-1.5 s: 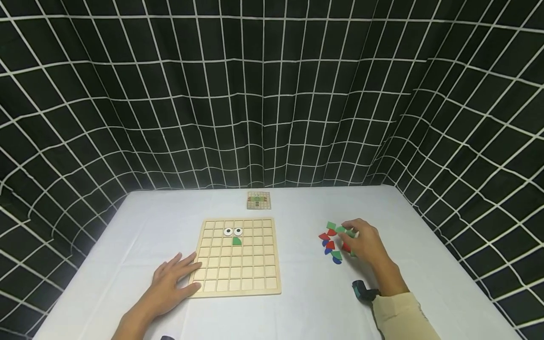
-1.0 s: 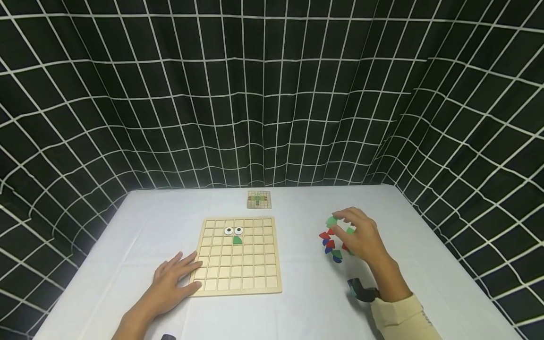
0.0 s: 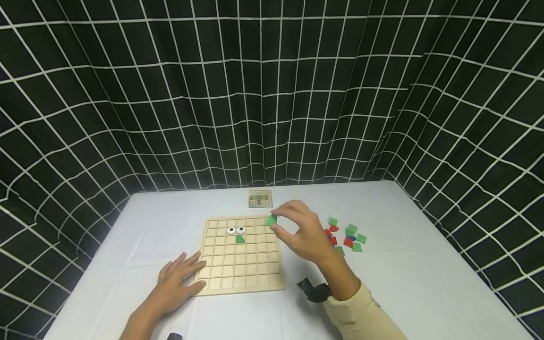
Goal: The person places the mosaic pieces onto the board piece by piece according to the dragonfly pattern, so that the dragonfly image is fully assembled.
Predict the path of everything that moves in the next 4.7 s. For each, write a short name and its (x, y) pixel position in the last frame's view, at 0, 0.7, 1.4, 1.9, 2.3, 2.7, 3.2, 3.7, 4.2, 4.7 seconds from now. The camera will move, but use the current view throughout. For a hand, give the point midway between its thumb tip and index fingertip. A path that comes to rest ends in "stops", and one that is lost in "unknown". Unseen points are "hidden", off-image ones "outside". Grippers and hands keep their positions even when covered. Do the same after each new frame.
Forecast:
green quarter-circle tile: (270, 221) (237, 224) (231, 228) (231, 236) stops
right hand: (276, 221) (242, 225) (236, 228) (236, 234) (235, 237) (234, 238) (232, 231) (246, 226) (283, 227) (325, 222)

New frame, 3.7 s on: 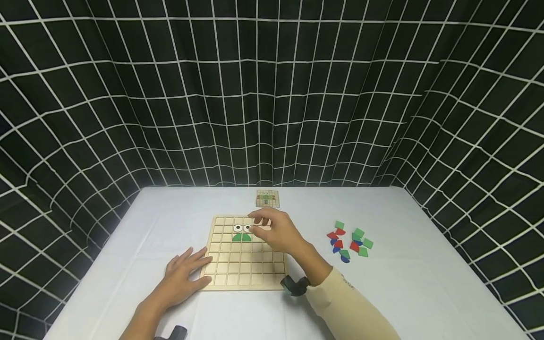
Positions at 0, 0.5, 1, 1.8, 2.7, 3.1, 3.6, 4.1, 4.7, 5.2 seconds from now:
right hand: (254, 224) (291, 227) (334, 225) (366, 227) (364, 235) (361, 238) (358, 240) (363, 237) (359, 240) (365, 238)

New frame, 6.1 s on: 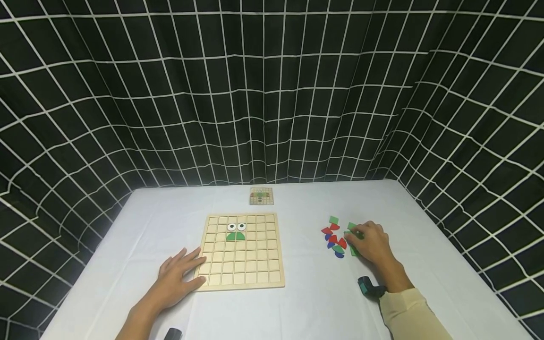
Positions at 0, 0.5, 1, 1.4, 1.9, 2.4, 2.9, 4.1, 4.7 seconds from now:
green quarter-circle tile: (347, 235) (348, 235) (347, 234) (343, 229) (342, 229) (342, 230) (344, 224) (289, 223) (254, 229)
right hand: (354, 234) (354, 234) (355, 231) (350, 227) (357, 229) (348, 231) (349, 226) (292, 225) (257, 229)

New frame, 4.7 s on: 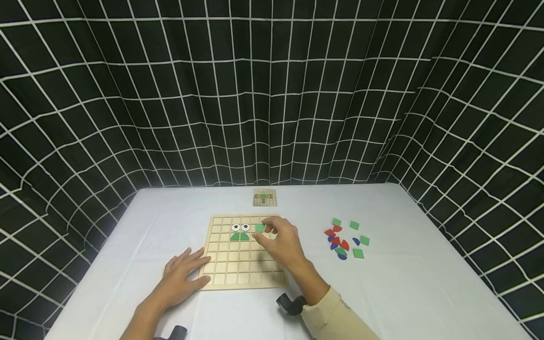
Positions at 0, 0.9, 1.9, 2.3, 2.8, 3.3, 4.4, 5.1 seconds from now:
green quarter-circle tile: (259, 229) (247, 241) (244, 244) stops
right hand: (262, 229) (249, 241) (252, 244) (254, 239) (275, 225) (310, 225) (350, 249) (346, 255)

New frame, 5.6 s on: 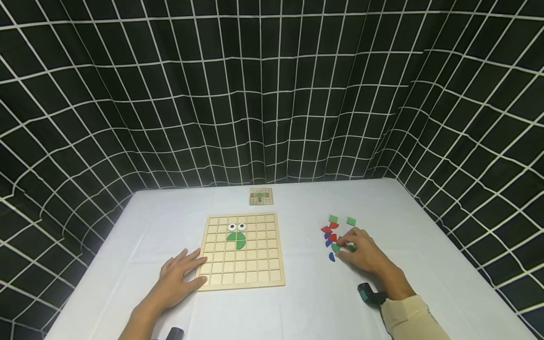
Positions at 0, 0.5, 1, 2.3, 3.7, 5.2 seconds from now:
green quarter-circle tile: (336, 247) (335, 247) (337, 247) (290, 228) (231, 239) (231, 243)
right hand: (342, 251) (343, 249) (345, 248) (299, 233) (235, 241) (237, 245)

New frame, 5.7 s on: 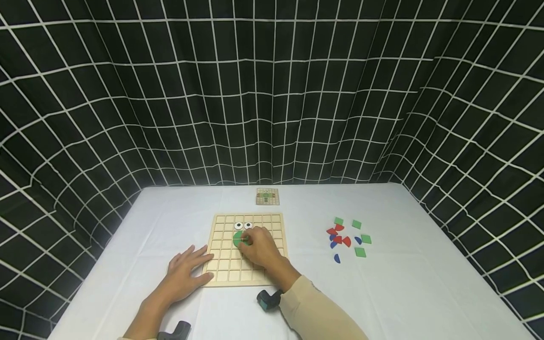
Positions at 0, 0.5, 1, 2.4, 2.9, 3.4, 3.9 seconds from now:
green square tile: (338, 221) (338, 221) hidden (340, 219) (340, 218) (340, 215) (338, 208)
right hand: (246, 241) (260, 221) (307, 201) (346, 216) (347, 219) (347, 215) (345, 209)

